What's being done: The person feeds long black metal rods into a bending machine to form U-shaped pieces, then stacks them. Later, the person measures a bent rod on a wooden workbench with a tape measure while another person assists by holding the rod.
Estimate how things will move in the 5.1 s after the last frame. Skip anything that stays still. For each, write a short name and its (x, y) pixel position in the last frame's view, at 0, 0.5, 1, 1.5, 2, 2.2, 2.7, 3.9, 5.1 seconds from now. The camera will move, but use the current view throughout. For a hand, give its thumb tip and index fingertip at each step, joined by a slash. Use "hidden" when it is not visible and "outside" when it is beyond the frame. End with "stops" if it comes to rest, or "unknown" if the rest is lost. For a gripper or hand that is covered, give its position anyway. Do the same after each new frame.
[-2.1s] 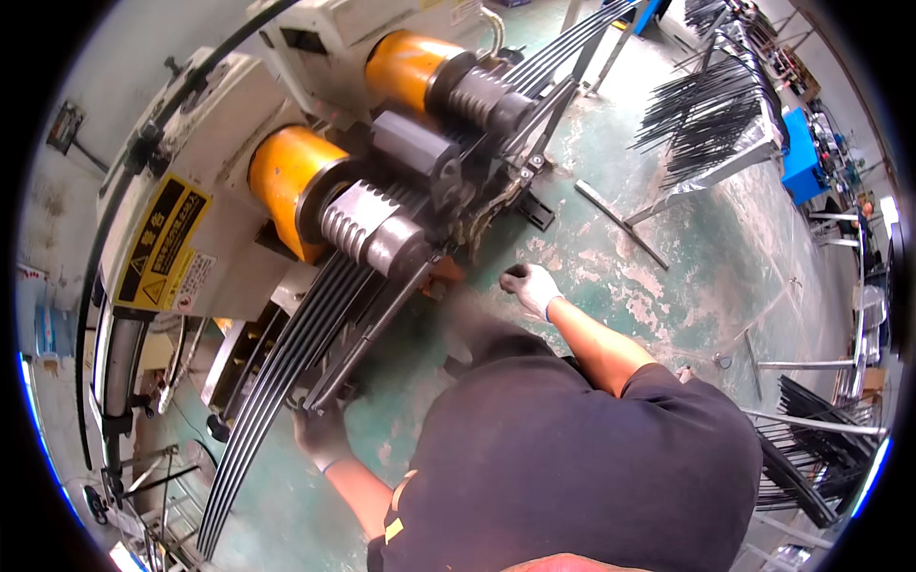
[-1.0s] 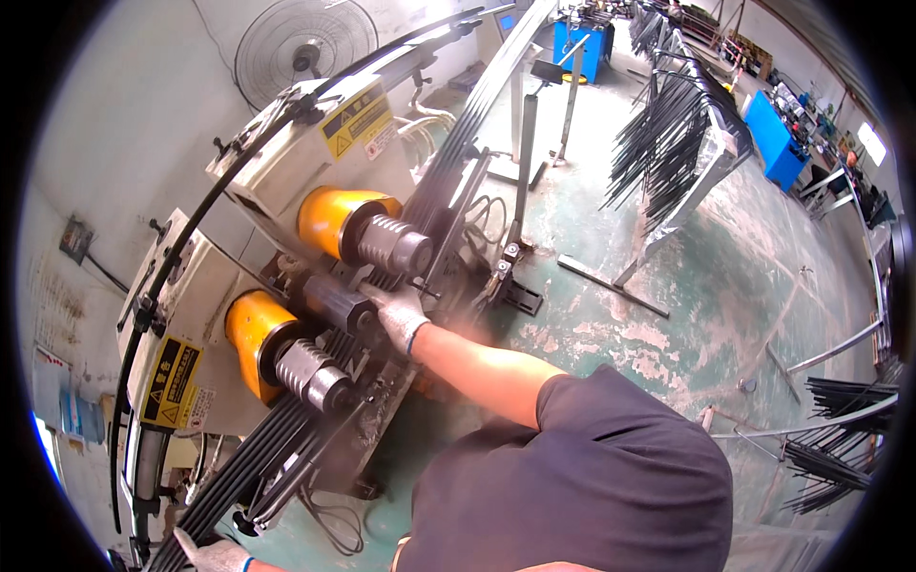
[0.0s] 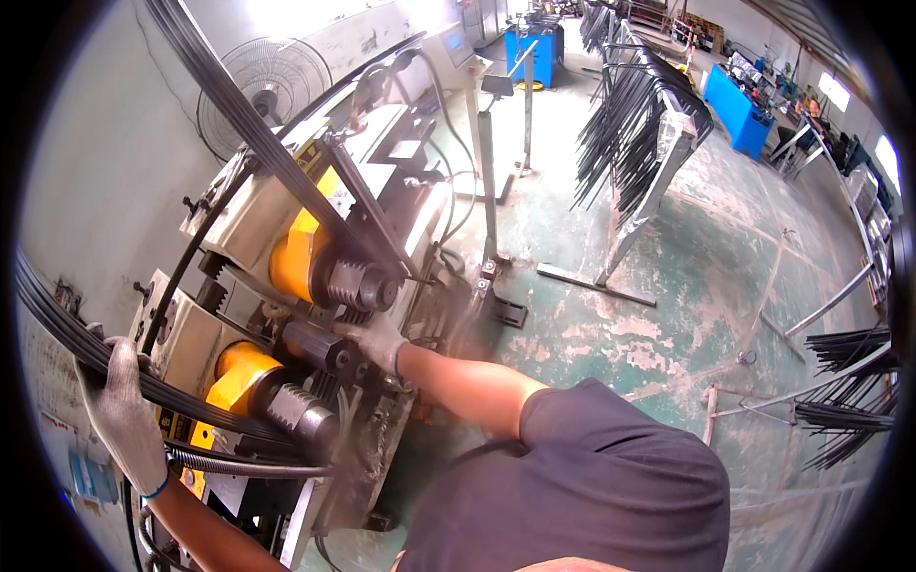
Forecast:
bundle of long black metal rods: (326, 386) (326, 382) (324, 385) (323, 384) (347, 375) (357, 376) (356, 373) (599, 296) hidden
left hand: (116, 345)/(104, 329) (119, 348)/(106, 331) (116, 347)/(104, 333) (111, 347)/(101, 332) (116, 375)/(115, 358) (113, 388)/(122, 381) (118, 398)/(101, 379) outside/(279, 559) (632, 310)/(622, 312)
right hand: (335, 326)/(340, 306) (338, 325)/(344, 305) (337, 326)/(343, 309) (336, 327)/(341, 309) (353, 329)/(353, 323) (350, 337)/(347, 329) (350, 348)/(344, 342) (588, 251)/(586, 267) (646, 133)/(647, 130)

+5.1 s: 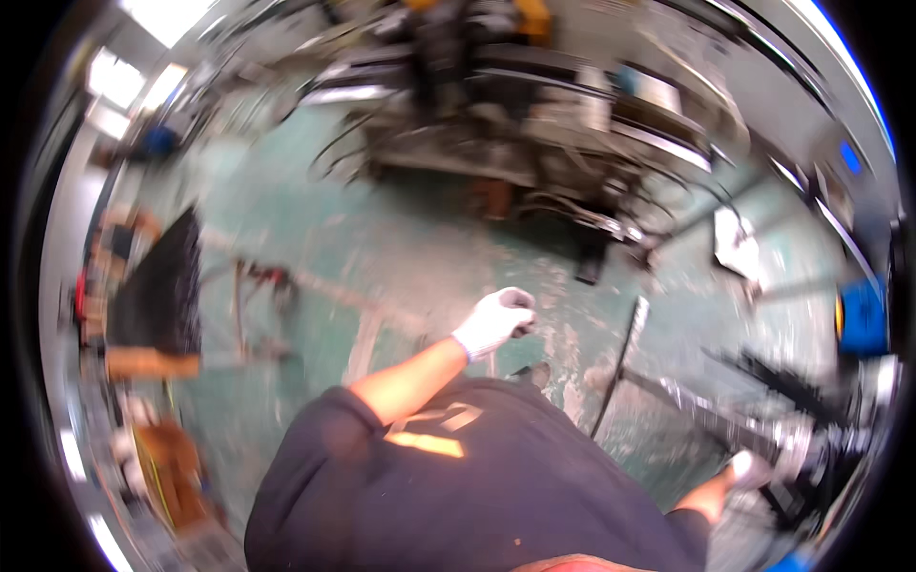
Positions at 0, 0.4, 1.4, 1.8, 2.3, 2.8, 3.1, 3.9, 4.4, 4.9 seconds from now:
bundle of long black metal rods: hidden hidden hidden hidden hidden hidden hidden (163, 272) (203, 252) (302, 152)
left hand: (530, 314)/(532, 306) (294, 300)/(291, 290) (184, 328)/(183, 327) (176, 317)/(175, 315) (176, 318)/(176, 314) (176, 320)/(175, 316) (177, 322)/(175, 317) (152, 286)/(162, 273) (178, 254)/(182, 251) (200, 158)/(209, 152)
right hand: (785, 410)/(789, 414) (493, 292)/(508, 287) (181, 291)/(188, 277) (186, 278)/(189, 270) (181, 277)/(187, 273) (186, 274)/(190, 263) (181, 275)/(188, 264) (264, 199)/(258, 189) (364, 192)/(357, 182) (458, 151)/(457, 140)

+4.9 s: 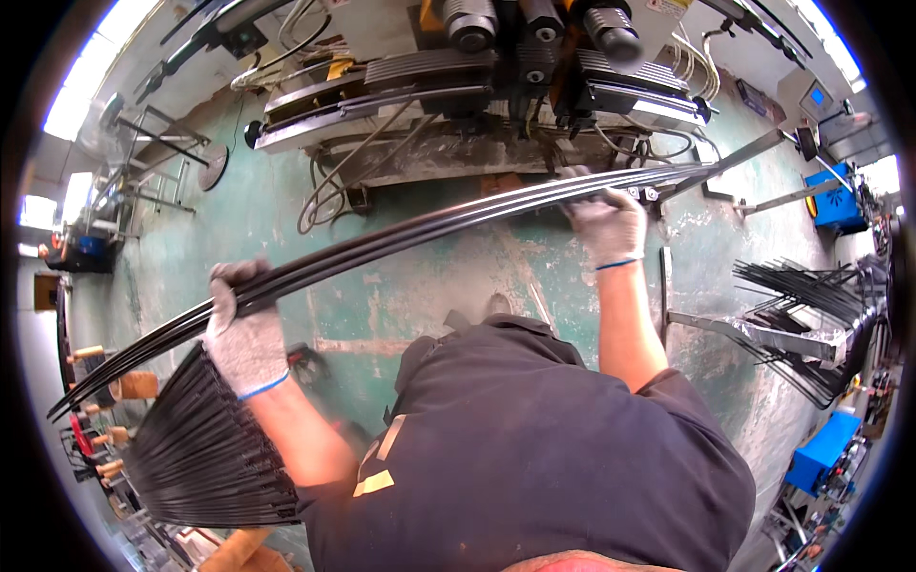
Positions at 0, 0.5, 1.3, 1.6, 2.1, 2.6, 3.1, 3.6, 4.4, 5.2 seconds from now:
bundle of long black metal rods: (422, 229) (426, 121) (487, 85) (519, 76) (523, 98) (462, 69) (428, 94) (383, 89) (365, 84) (447, 60)
left hand: (208, 294)/(216, 274) (183, 171)/(197, 157) (311, 89)/(325, 83) (282, 103)/(294, 95) (268, 114)/(280, 103) (307, 90)/(329, 86) (177, 183)/(197, 178) (159, 187)/(170, 179) (164, 175)/(170, 165) (172, 196)/(187, 188)
right hand: (608, 187)/(587, 169) (618, 111)/(607, 111) (560, 62)/(560, 67) (571, 63)/(564, 70) (578, 162)/(585, 139) (562, 176)/(566, 162) (520, 212)/(513, 217) (485, 237)/(481, 246) (460, 218)/(458, 230) (464, 216)/(469, 226)

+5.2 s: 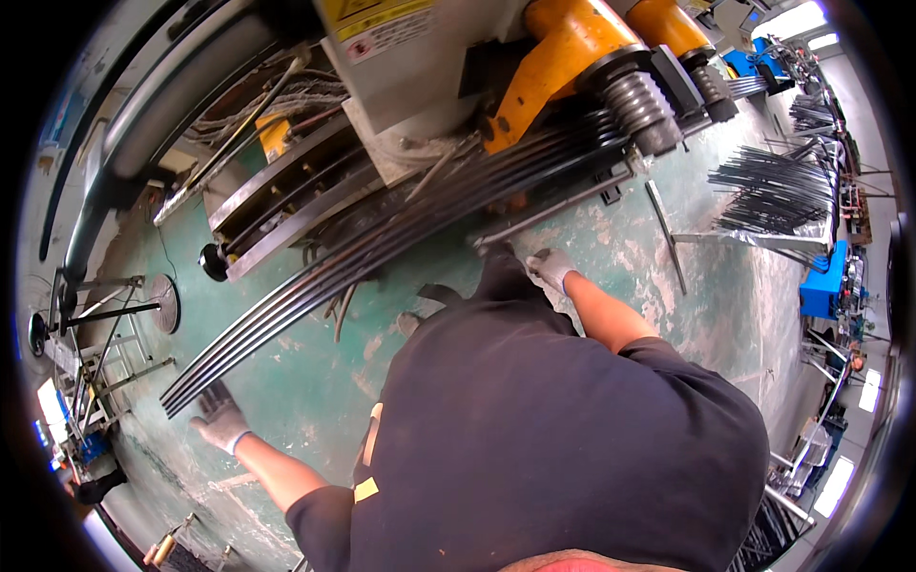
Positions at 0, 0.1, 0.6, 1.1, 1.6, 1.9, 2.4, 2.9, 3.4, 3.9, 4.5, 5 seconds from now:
bundle of long black metal rods: (572, 146) (572, 146) (572, 146) (572, 146) (670, 110) (667, 111) (635, 110) (625, 130) (624, 124) (626, 130) (625, 121) (626, 130)
left hand: (191, 415)/(196, 390) (230, 386)/(239, 361) (362, 281)/(378, 275) (400, 291)/(406, 283) (285, 304)/(293, 271) (237, 340)/(238, 282) unknown
right hand: (532, 259)/(535, 264) (537, 250)/(540, 252) (569, 224)/(569, 222) (591, 292)/(594, 296) (655, 154)/(648, 149) (664, 114)/(644, 106) (618, 84)/(623, 76) (636, 95)/(632, 87) (655, 85)/(647, 79) (626, 106)/(626, 81) (660, 86)/(655, 79) (643, 94)/(633, 87)

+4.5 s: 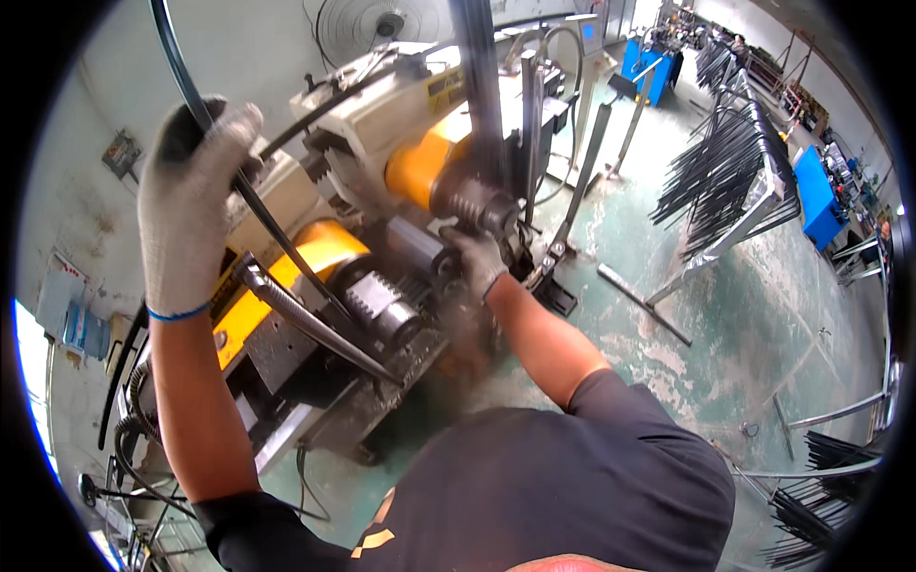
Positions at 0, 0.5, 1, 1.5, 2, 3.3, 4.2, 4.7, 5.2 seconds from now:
bundle of long black metal rods: (437, 286) (437, 297) (434, 310) (430, 308) (506, 319) hidden hidden hidden hidden
left hand: (243, 114)/(229, 119) (185, 158)/(197, 169) (170, 195)/(174, 204) (167, 196)/(173, 209) (177, 441)/(163, 382) (681, 341)/(672, 338) outside outside outside
right hand: (444, 234)/(444, 227) (447, 246)/(440, 243) (440, 251)/(437, 247) (438, 252)/(437, 246) (539, 271)/(534, 266) (724, 199)/(726, 191) outside outside outside

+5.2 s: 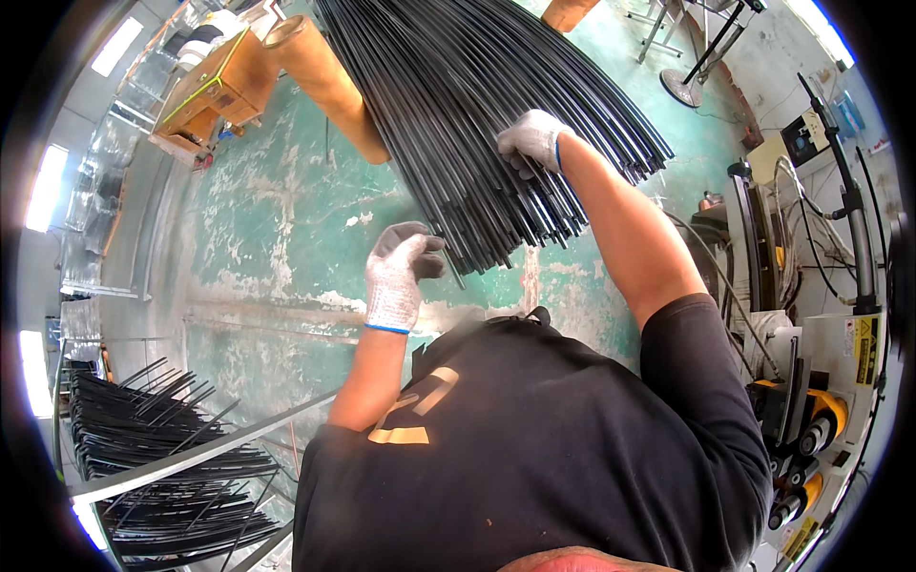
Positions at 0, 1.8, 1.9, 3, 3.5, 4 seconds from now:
bundle of long black metal rods: hidden (542, 194) (556, 209) (778, 412) (780, 429) (771, 451)
left hand: (418, 239)/(424, 229) (502, 99)/(525, 118) (515, 111)/(536, 129) (809, 223)/(812, 229) (799, 279)/(797, 289) (795, 237)/(796, 249)
right hand: (503, 146)/(512, 155) (666, 500)/(676, 503) (664, 507)/(673, 509) (738, 519)/(736, 510) (769, 487)/(771, 480) (763, 488)/(760, 480)

